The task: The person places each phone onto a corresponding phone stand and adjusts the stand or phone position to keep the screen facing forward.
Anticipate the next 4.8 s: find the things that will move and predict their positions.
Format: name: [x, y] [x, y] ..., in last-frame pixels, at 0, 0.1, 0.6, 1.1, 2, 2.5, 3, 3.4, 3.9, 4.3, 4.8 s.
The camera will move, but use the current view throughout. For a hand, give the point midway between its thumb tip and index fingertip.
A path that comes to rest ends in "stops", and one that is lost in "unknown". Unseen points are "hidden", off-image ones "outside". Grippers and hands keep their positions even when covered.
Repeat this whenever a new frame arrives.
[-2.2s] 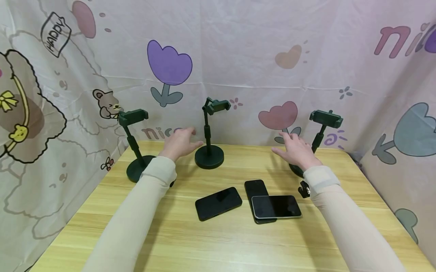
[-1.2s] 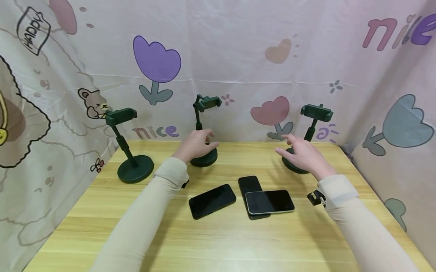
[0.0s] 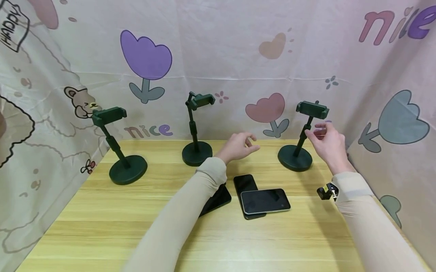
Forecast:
dark green phone stand: [303, 136] [303, 136] [303, 136] [303, 136] [296, 138] [288, 139] [276, 139] [271, 140] [265, 139] [262, 141] [261, 141]
left hand: [255, 145] [257, 145] [269, 146] [278, 149] [280, 151] [277, 148] [270, 146] [267, 148] [262, 149] [259, 150] [258, 150]
right hand: [311, 128] [309, 126] [304, 126] [305, 126] [296, 129] [286, 131] [275, 130] [271, 130] [264, 131] [260, 131] [259, 131]

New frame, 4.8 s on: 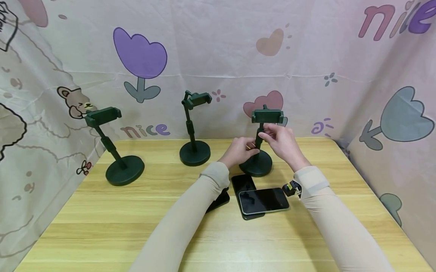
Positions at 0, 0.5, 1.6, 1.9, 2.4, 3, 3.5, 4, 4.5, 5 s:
left hand: [256, 149] [256, 149] [255, 151] [253, 154] [257, 169] [255, 190] [253, 199] [251, 205] stops
right hand: [258, 130] [257, 130] [272, 145] [276, 158] [274, 170] [273, 186] [270, 196] [269, 197] stops

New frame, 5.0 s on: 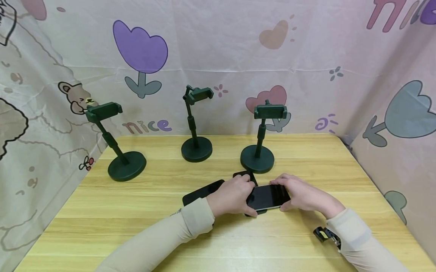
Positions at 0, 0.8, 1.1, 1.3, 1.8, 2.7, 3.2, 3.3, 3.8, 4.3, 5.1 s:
silver-edged smartphone: [266, 196] [267, 196] [267, 195] [268, 194] [270, 189] [270, 177] [269, 168] [270, 168] [274, 163] [280, 157] [282, 153]
left hand: [252, 205] [252, 204] [253, 203] [253, 202] [254, 199] [255, 186] [254, 179] [255, 178] [259, 174] [265, 168] [269, 165]
right hand: [272, 197] [273, 197] [272, 195] [273, 195] [275, 189] [277, 172] [280, 162] [280, 162] [283, 160] [287, 151] [294, 143]

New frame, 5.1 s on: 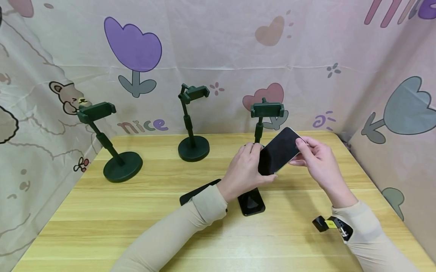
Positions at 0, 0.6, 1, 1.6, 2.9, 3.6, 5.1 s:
silver-edged smartphone: [280, 152] [282, 153] [287, 150] [292, 144] [288, 120] [288, 87] [277, 79]
left hand: [266, 164] [264, 159] [251, 133] [253, 121] [261, 122] stops
right hand: [291, 141] [295, 140] [299, 138] [306, 131] [303, 105] [304, 68] [287, 54]

